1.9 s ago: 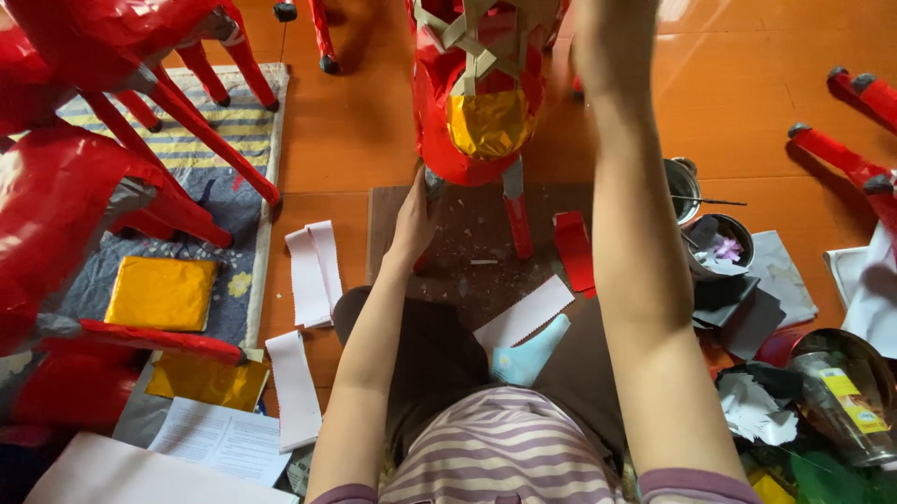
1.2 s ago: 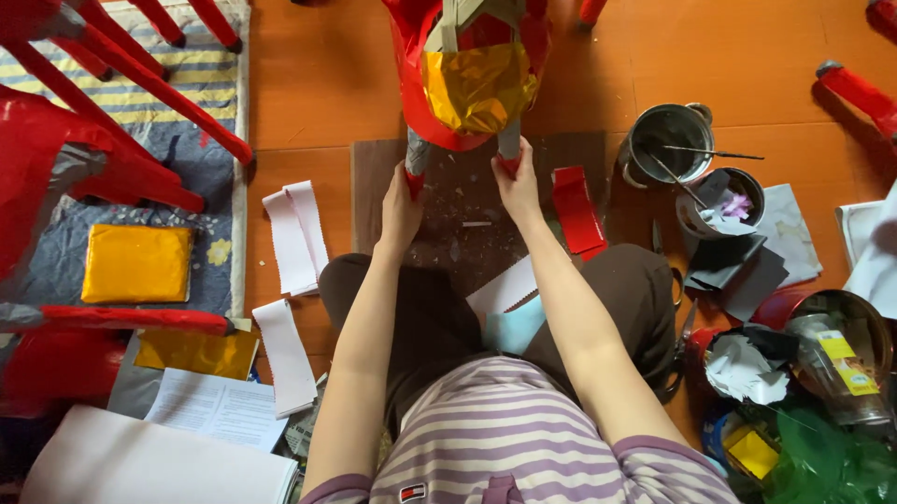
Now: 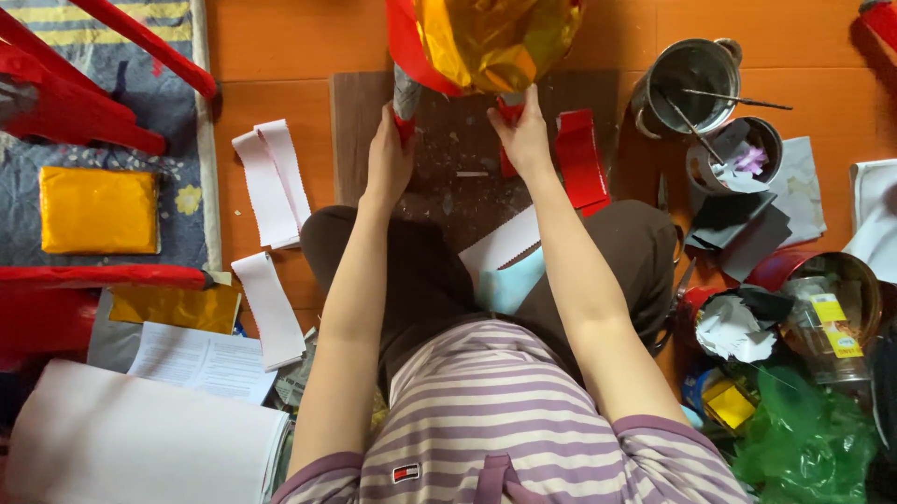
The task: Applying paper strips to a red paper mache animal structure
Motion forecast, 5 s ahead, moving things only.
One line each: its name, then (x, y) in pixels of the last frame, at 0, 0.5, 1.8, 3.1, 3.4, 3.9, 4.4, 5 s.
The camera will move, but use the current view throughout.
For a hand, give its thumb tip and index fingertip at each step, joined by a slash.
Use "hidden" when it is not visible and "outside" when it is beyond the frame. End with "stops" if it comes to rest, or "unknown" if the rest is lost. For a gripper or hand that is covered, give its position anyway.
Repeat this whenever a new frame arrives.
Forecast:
red paper mache horse with woven neck and gold muzzle: (474, 31) (461, 66) outside stops
thin glue brush: (694, 130) (694, 130) (683, 122) (476, 224) (445, 181) (450, 176) (471, 266) (678, 136)
long red paper strip with white back: hidden hidden (516, 234) (454, 196) (453, 200) (449, 198) stops
left hand: (414, 131)/(403, 106) (415, 135)/(386, 106) (481, 239)/(475, 235) (450, 215)/(445, 212) (453, 223)/(444, 216) (457, 234)/(455, 227) (448, 225)/(451, 221) (441, 216)/(440, 217)
right hand: (491, 107)/(515, 74) (489, 114)/(533, 76) (687, 152)/(680, 142) (511, 246)/(505, 234) (484, 215)/(471, 197) (481, 222)/(469, 197) (504, 300)/(490, 283) (670, 149)/(679, 133)

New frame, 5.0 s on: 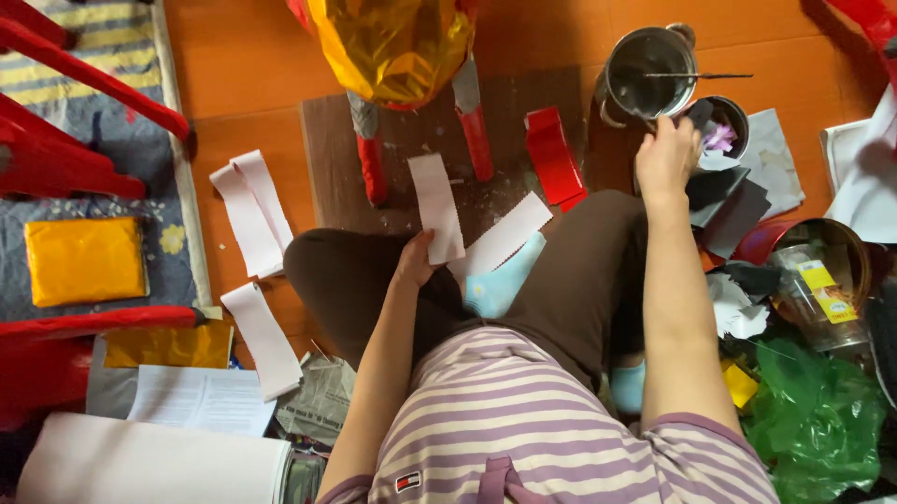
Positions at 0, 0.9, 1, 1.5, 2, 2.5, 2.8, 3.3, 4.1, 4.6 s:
long red paper strip with white back: (436, 207) (381, 138) (384, 130) (394, 138) (344, 106) (356, 144) (379, 135) (373, 126) (366, 144) (361, 134)
left hand: (434, 227)/(433, 228) (382, 175)/(351, 142) (391, 164)/(351, 131) (398, 144)/(369, 121) (385, 143)/(373, 135) (343, 163)/(329, 156) (385, 173)/(378, 171) (390, 130)/(365, 123) (390, 162)/(353, 112) (344, 130)/(351, 110)
right hand: (647, 137)/(653, 121) (423, 120)/(424, 116) (416, 112)/(415, 109) (404, 102)/(408, 88) (345, 131)/(354, 133) (351, 149)/(372, 110) (373, 150)/(380, 128) (392, 119)/(393, 105) (333, 124)/(338, 121) (333, 155)/(343, 142)

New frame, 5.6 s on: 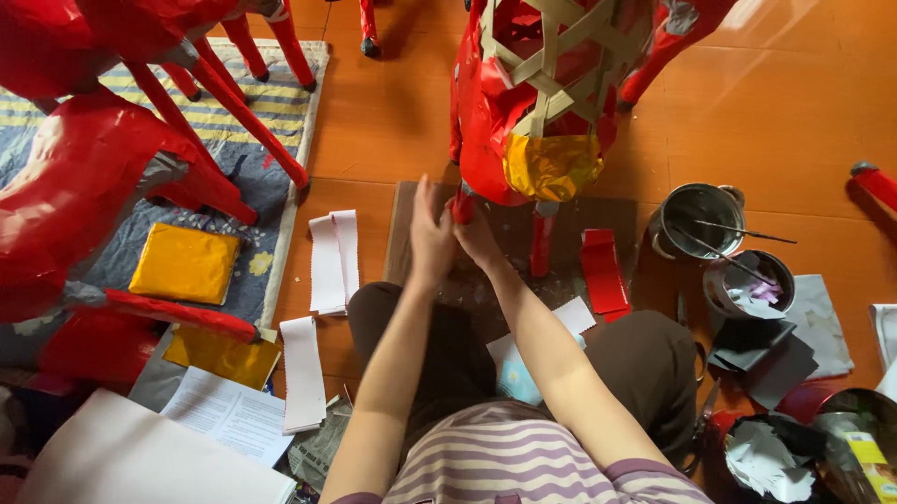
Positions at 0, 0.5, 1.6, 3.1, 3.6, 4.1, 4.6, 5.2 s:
red paper mache horse with woven neck and gold muzzle: (526, 98) (526, 98) (522, 116) (491, 147) stops
thin glue brush: (722, 255) (722, 255) (722, 255) (689, 251) (651, 252) (580, 286) (486, 266) (503, 280)
long red paper strip with white back: hidden hidden hidden (538, 329) (482, 307) (482, 288) (484, 293) (487, 294)
left hand: (447, 203)/(427, 176) (487, 203)/(485, 173) (460, 251)/(441, 225) (509, 341)/(507, 334) (470, 316)/(470, 310) (475, 300)/(473, 303) (481, 319)/(479, 312) (486, 327)/(489, 321)
right hand: (444, 222)/(444, 207) (436, 223)/(446, 216) (525, 243)/(558, 215) (692, 280)/(689, 265) (650, 275)/(648, 267) (602, 317)/(593, 314) (510, 301)/(500, 283) (513, 314)/(506, 290)

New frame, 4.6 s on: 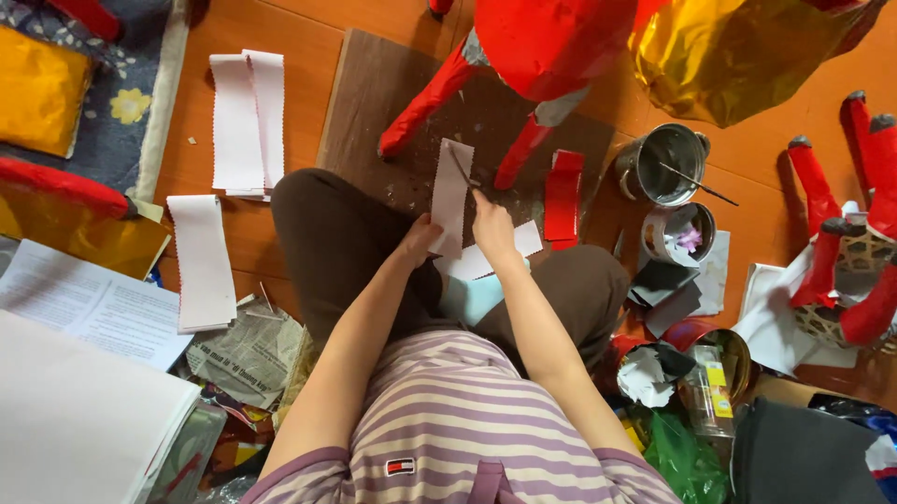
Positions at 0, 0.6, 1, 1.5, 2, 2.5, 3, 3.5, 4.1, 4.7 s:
thin glue brush: (461, 168) (473, 186) (494, 256) (634, 213) (662, 208) stops
long red paper strip with white back: (450, 197) (451, 198) (459, 188) (456, 192) (485, 206) (484, 210) (469, 211) (542, 219) (627, 139) (555, 134)
left hand: (445, 226)/(439, 217) (446, 235)/(446, 227) (462, 216)/(461, 209) (454, 226)/(450, 216) (474, 225)/(452, 204) (472, 223)/(461, 213) (440, 232)/(450, 217) (497, 226)/(515, 212) (572, 161)/(544, 107) (571, 151)/(550, 114)
right hand: (484, 213)/(476, 192) (481, 227)/(479, 200) (517, 293)/(510, 276) (642, 254)/(643, 241) (618, 189)/(622, 171) (601, 194)/(602, 175) (642, 211)/(653, 190) (511, 216)/(501, 212) (588, 133)/(591, 121) (567, 120)/(569, 104)

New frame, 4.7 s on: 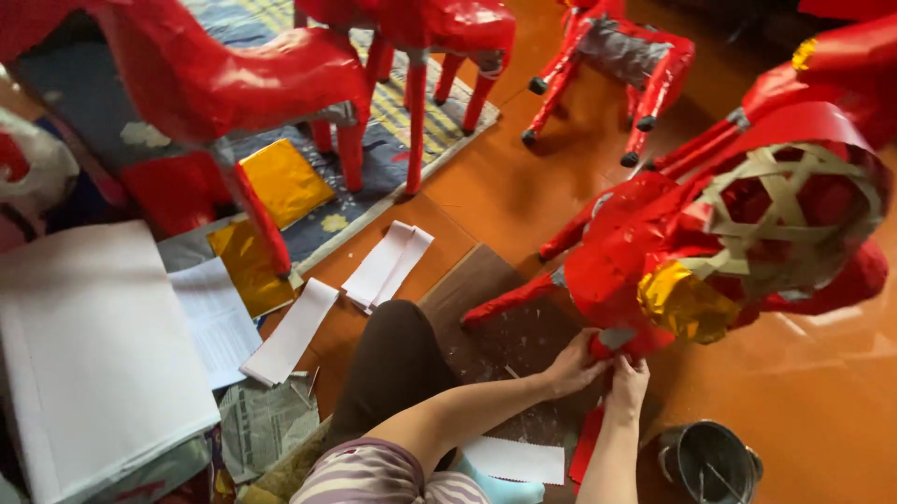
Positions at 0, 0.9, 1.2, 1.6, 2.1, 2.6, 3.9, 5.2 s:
red paper mache horse with woven neck and gold muzzle: (687, 245) (687, 245) (687, 245) (687, 245) (687, 245) (687, 245) (685, 258) (702, 264)
long red paper strip with white back: (605, 350) (600, 356) (587, 336) (577, 331) (618, 359) (624, 338) (632, 339) (615, 341)
left hand: (613, 361)/(604, 331) (593, 368)/(598, 353) (599, 377)/(602, 361) (579, 348)/(578, 337) (620, 373)/(616, 352) (617, 348)/(613, 332) (552, 309)/(542, 271) (511, 336)/(514, 306)
right hand: (618, 347)/(622, 338) (590, 345)/(607, 332) (583, 344)/(593, 336) (587, 340)/(609, 328) (604, 356)/(617, 352) (623, 345)/(627, 338) (627, 308)/(645, 298) (579, 374)/(613, 369)

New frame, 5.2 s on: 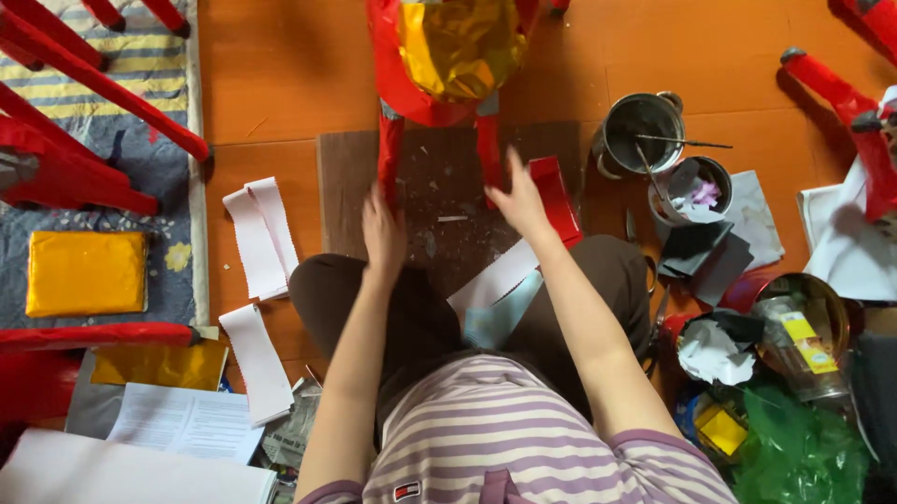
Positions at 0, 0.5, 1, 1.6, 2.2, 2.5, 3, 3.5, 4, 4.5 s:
thin glue brush: (652, 175) (652, 175) (652, 175) (652, 175) (652, 175) (643, 155) (604, 160) (609, 178) (454, 248) (448, 261)
short red paper strip with white back: hidden hidden hidden (560, 197) (425, 279) (432, 268) (432, 224) (434, 244) stops
left hand: (407, 212)/(382, 185) (476, 293)/(462, 276) (466, 283)/(465, 273) (461, 276)/(461, 262) (429, 258)/(431, 258) (431, 261)/(426, 249) (431, 227)/(422, 218) (430, 241)/(433, 240) (439, 254)/(436, 250) (435, 261)/(434, 263)
right hand: (485, 188)/(507, 155) (552, 206)/(554, 211) (600, 175)/(604, 169) (561, 207)/(576, 199) (540, 197)/(539, 193) (641, 183)/(639, 170) (599, 194)/(607, 180) (609, 209)/(596, 206) (485, 271)/(473, 259) (481, 285)/(469, 275)

